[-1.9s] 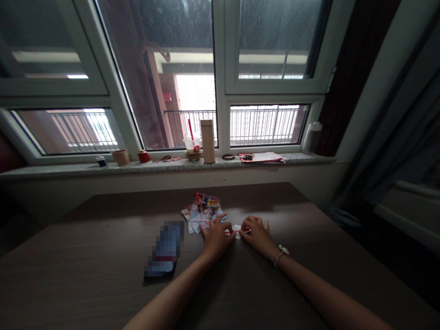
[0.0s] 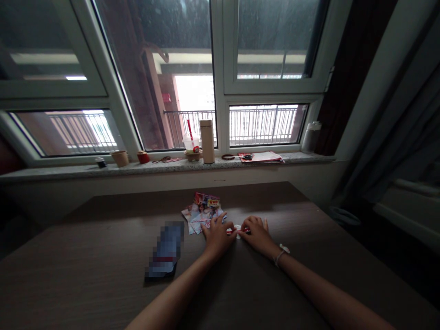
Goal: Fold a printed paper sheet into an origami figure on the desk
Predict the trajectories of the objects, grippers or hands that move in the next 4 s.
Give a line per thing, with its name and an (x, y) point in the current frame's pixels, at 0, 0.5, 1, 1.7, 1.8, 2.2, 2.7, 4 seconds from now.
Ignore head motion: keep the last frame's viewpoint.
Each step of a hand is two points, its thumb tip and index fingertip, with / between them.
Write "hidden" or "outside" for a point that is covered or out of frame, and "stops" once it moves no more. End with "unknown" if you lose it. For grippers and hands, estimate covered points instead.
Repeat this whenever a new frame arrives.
right hand: (239, 231)/(241, 232) (244, 232)/(240, 228) (249, 234)/(239, 230) (241, 232)/(239, 229) (242, 232)/(239, 229) stops

